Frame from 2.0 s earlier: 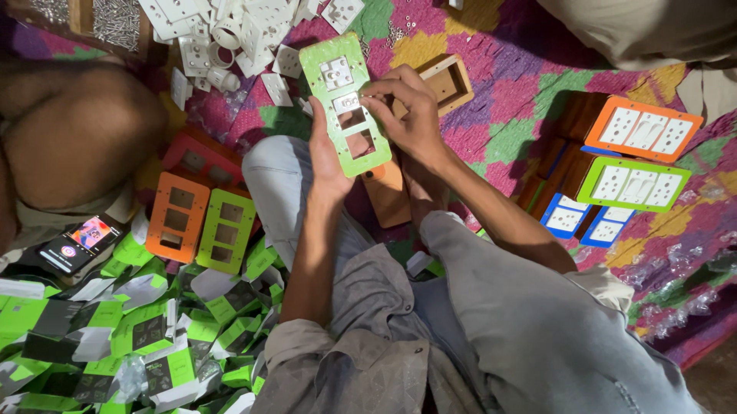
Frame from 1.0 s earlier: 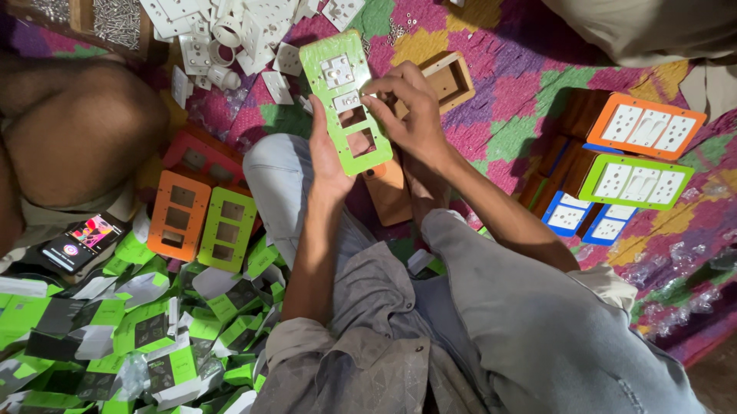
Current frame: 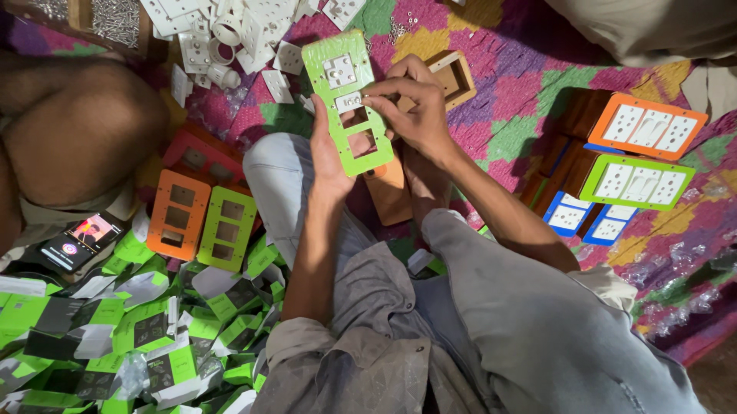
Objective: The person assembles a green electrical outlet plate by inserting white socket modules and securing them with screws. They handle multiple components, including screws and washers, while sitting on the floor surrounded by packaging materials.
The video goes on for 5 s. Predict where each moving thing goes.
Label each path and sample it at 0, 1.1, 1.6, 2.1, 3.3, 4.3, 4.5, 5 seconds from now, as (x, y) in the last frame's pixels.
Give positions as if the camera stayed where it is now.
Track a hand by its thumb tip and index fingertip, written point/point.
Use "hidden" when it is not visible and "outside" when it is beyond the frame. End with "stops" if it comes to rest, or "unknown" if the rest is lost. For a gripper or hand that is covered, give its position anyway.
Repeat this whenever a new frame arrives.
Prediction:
right hand: (368, 102)/(370, 88) (373, 103)/(371, 90) (368, 103)/(372, 89) (369, 101)/(373, 92) (384, 95)/(382, 85) (375, 99)/(374, 89) stops

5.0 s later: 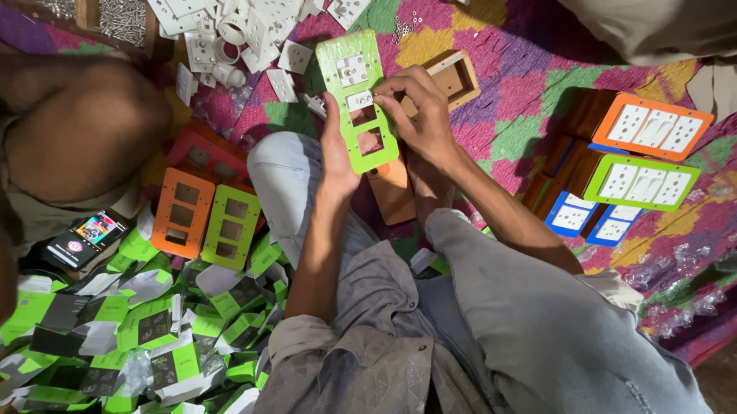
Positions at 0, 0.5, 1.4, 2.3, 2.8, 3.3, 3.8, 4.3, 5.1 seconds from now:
left hand: (322, 97)/(374, 97) (320, 94)/(375, 96) (322, 101)/(375, 97) (321, 98)/(371, 97) (326, 98)/(376, 95) (327, 99)/(373, 98) (338, 98)/(378, 101) (337, 97)/(378, 93) (329, 94)/(377, 93)
right hand: (379, 99)/(381, 88) (377, 100)/(381, 90) (377, 106)/(385, 90) (377, 104)/(383, 92) (380, 102)/(384, 92) (378, 110)/(384, 91) (396, 107)/(392, 97) (390, 101)/(394, 78) (395, 74)/(394, 59)

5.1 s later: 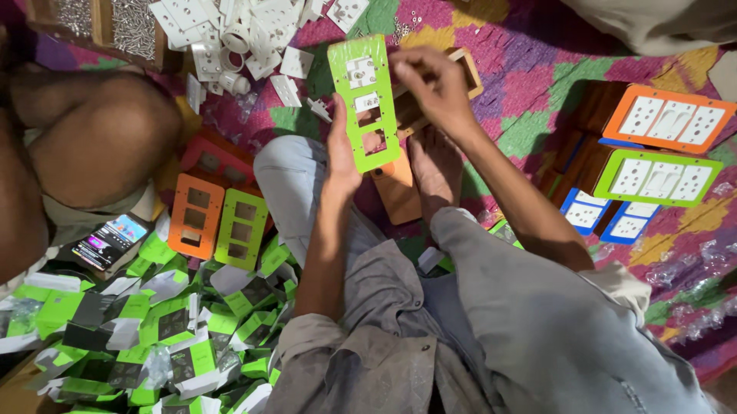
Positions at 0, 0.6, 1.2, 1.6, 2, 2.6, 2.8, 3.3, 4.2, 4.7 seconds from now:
green outlet plate with white modules: (364, 102) (367, 108) (363, 106) (367, 113) (346, 111) (373, 94) (388, 103) (345, 106) (345, 100) (365, 96)
left hand: (332, 97)/(382, 94) (336, 104)/(386, 101) (326, 101)/(381, 96) (331, 105)/(389, 102) (305, 112)/(366, 104) (385, 115)/(357, 102) (404, 122)/(363, 95) (378, 119)/(327, 98) (378, 109)/(322, 90) (377, 117)/(342, 88)
right hand: (398, 74)/(396, 59) (389, 106)/(388, 91) (395, 98)/(385, 94) (392, 114)/(389, 110) (444, 80)/(446, 72) (417, 100)/(405, 76) (416, 97)/(417, 73) (412, 68)/(412, 62) (389, 41)/(384, 31) (369, 104)/(371, 98)

